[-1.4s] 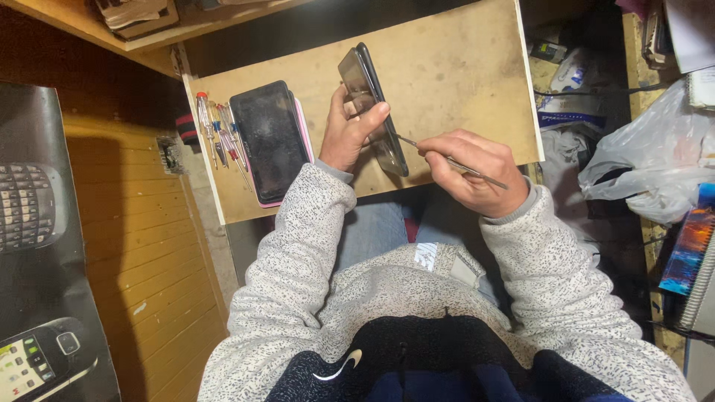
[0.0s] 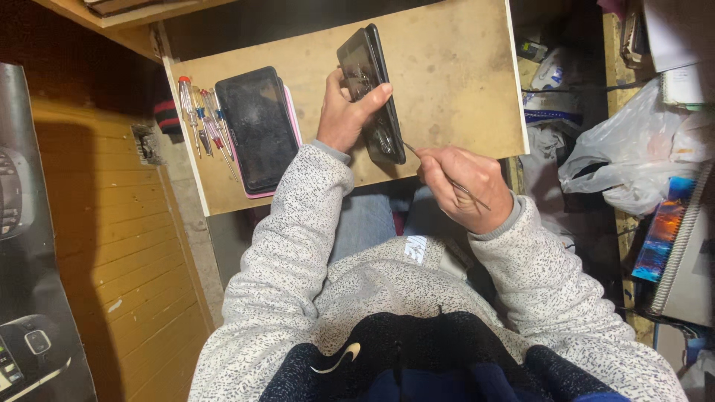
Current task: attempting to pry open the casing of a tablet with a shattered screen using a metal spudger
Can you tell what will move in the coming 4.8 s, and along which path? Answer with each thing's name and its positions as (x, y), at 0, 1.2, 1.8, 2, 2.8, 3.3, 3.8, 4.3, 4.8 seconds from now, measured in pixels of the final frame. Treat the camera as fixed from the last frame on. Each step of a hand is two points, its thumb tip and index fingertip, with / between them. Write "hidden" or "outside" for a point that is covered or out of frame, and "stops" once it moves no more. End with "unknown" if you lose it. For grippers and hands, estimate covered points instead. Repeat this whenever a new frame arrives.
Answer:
black tablet with shattered screen: (372, 94) (381, 96) (382, 95) (380, 94) (382, 89) (388, 88) stops
thin metal spudger: (447, 176) (468, 135) (419, 149) (451, 147) (420, 142) (421, 142) (422, 142) (423, 142) (425, 147)
left hand: (387, 88)/(358, 70) (400, 90)/(366, 74) (402, 91)/(365, 72) (399, 90)/(368, 75) (402, 80)/(366, 74) (416, 84)/(364, 66) (410, 76)/(370, 68) (408, 76)/(367, 66) (422, 83)/(362, 64)
right hand: (427, 160)/(418, 154) (437, 125)/(448, 163) (434, 168)/(448, 164) (421, 157)/(438, 161) (419, 153)/(432, 161) (422, 136)/(442, 146) (419, 136)/(439, 141) (427, 144)/(438, 158) (431, 150)/(436, 171)

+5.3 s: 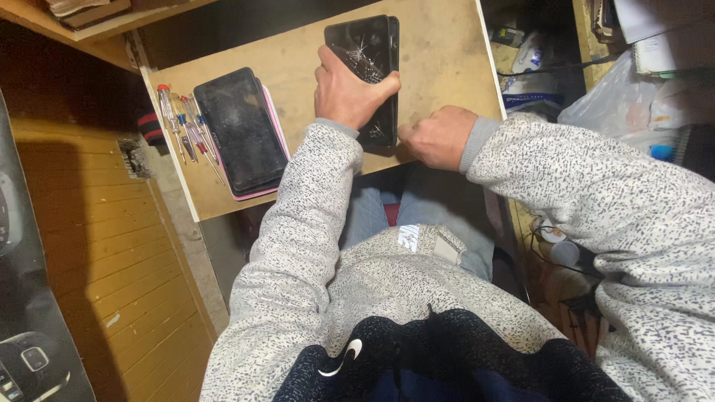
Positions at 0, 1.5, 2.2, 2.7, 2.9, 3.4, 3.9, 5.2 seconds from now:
black tablet with shattered screen: (363, 82) (348, 77) (349, 78) (350, 79) (348, 84) (348, 91) (343, 86) (340, 77)
thin metal spudger: hidden (396, 115) (399, 113) (396, 119) (393, 123) (392, 125) (411, 121) (396, 124)
left hand: (396, 75)/(334, 56) (364, 69)/(332, 63) (372, 72)/(328, 58) (371, 76)/(333, 65) (372, 84)/(324, 61) (389, 117)/(314, 66) (361, 104)/(308, 70) (369, 97)/(295, 60)
right hand: (413, 143)/(418, 136) (383, 127)/(378, 137) (397, 133)/(404, 130) (394, 141)/(393, 132) (390, 147)/(396, 139) (388, 146)/(386, 138) (415, 126)/(402, 124) (405, 128)/(416, 136)

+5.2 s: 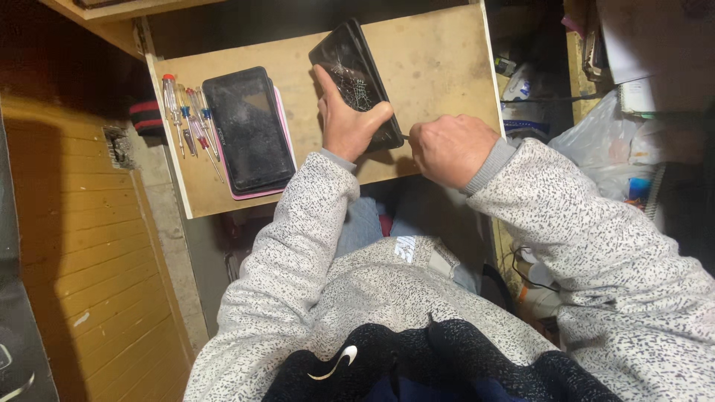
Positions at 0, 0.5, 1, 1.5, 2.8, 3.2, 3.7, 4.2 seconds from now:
black tablet with shattered screen: (357, 87) (364, 88) (374, 91) (370, 88) (374, 91) (358, 85) (344, 87) (337, 91)
left hand: (385, 109)/(313, 66) (394, 114)/(322, 62) (404, 117)/(333, 55) (399, 113)/(330, 56) (402, 115)/(343, 54) (377, 99)/(317, 56) (357, 97)/(311, 65) (350, 91)/(316, 70)
right hand: (417, 142)/(425, 151) (429, 144)/(428, 156) (421, 155)/(426, 158) (418, 148)/(428, 144) (423, 151)/(427, 150) (411, 150)/(424, 149) (405, 149)/(413, 156) (393, 147)/(397, 145)

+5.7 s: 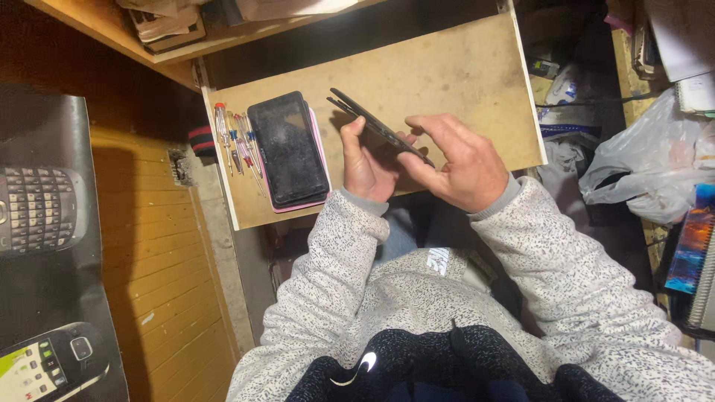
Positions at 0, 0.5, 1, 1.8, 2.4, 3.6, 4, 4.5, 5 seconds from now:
black tablet with shattered screen: (378, 127) (387, 127) (389, 134) (397, 130) (407, 135) (387, 148) stops
thin metal spudger: hidden (428, 143) (436, 130) (454, 116) (463, 118) (439, 125) (437, 122) (436, 131) (439, 150)
left hand: (365, 115)/(389, 125) (395, 143)/(358, 127) (416, 174)/(389, 106) (427, 160)/(393, 97) (425, 169)/(414, 103) (392, 190)/(400, 118) stops
right hand: (405, 152)/(407, 121) (408, 144)/(407, 129) (416, 136)/(415, 124) (458, 120)/(451, 118) (464, 121)/(464, 122) (444, 125)/(439, 133) (440, 121)/(436, 131) (439, 131)/(433, 140) (440, 152)/(435, 161)

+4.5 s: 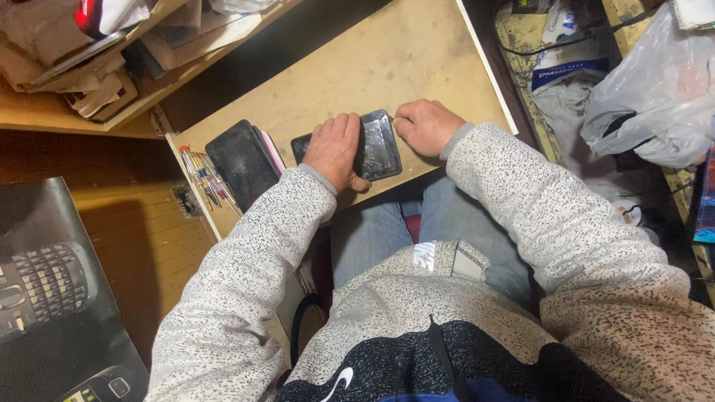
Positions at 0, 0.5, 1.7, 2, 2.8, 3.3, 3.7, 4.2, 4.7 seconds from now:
black tablet with shattered screen: (347, 148) (347, 148) (349, 150) (348, 152) (358, 138) (371, 165) (371, 164) (368, 153) (367, 161)
thin metal spudger: (393, 121) (400, 139) (420, 145) (412, 141) (410, 148) hidden hidden hidden (417, 112)
left hand: (365, 189)/(354, 116) (365, 187)/(355, 116) (365, 189)/(356, 118) (366, 190)/(356, 118) (380, 171)/(340, 95) (389, 214)/(361, 112) (392, 215)/(362, 112) (386, 191)/(358, 99) (384, 175)/(349, 113)
right hand: (396, 120)/(394, 130) (400, 143)/(399, 152) (406, 157)/(403, 138) (403, 148)/(403, 145) (380, 183)/(376, 131) (374, 230)/(360, 143) (378, 225)/(367, 132) (373, 206)/(355, 151) (392, 133)/(378, 85)

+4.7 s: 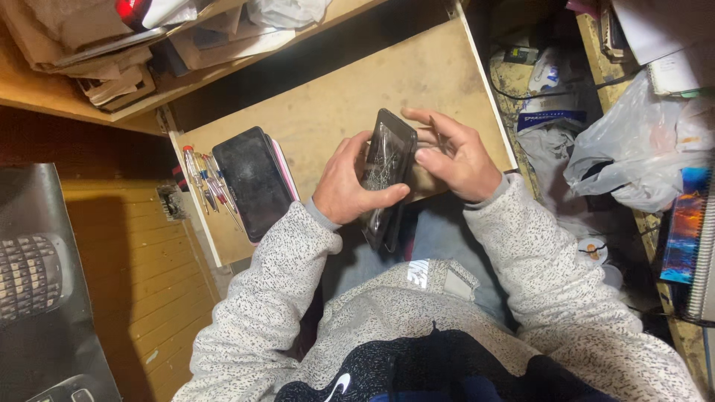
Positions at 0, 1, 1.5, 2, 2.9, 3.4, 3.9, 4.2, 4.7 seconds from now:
black tablet with shattered screen: (388, 179) (385, 174) (383, 170) (377, 168) (367, 172) (365, 170) (373, 168) stops
thin metal spudger: (440, 138) (434, 136) (434, 137) (431, 145) (435, 137) (437, 151) (470, 150) (467, 159) (428, 154)
left hand: (406, 193)/(374, 132) (415, 191)/(362, 132) (409, 188)/(361, 126) (398, 193)/(352, 123) (392, 187)/(362, 131) (388, 187)/(358, 132) (397, 183)/(355, 127) (402, 182)/(354, 126) (402, 181)/(353, 124)
right hand: (416, 155)/(406, 110) (418, 150)/(402, 134) (417, 150)/(403, 137) (416, 158)/(402, 148) (439, 143)/(435, 145) (427, 154)/(429, 150) (434, 154)/(440, 157) (432, 160)/(438, 161) (424, 153)/(431, 162)

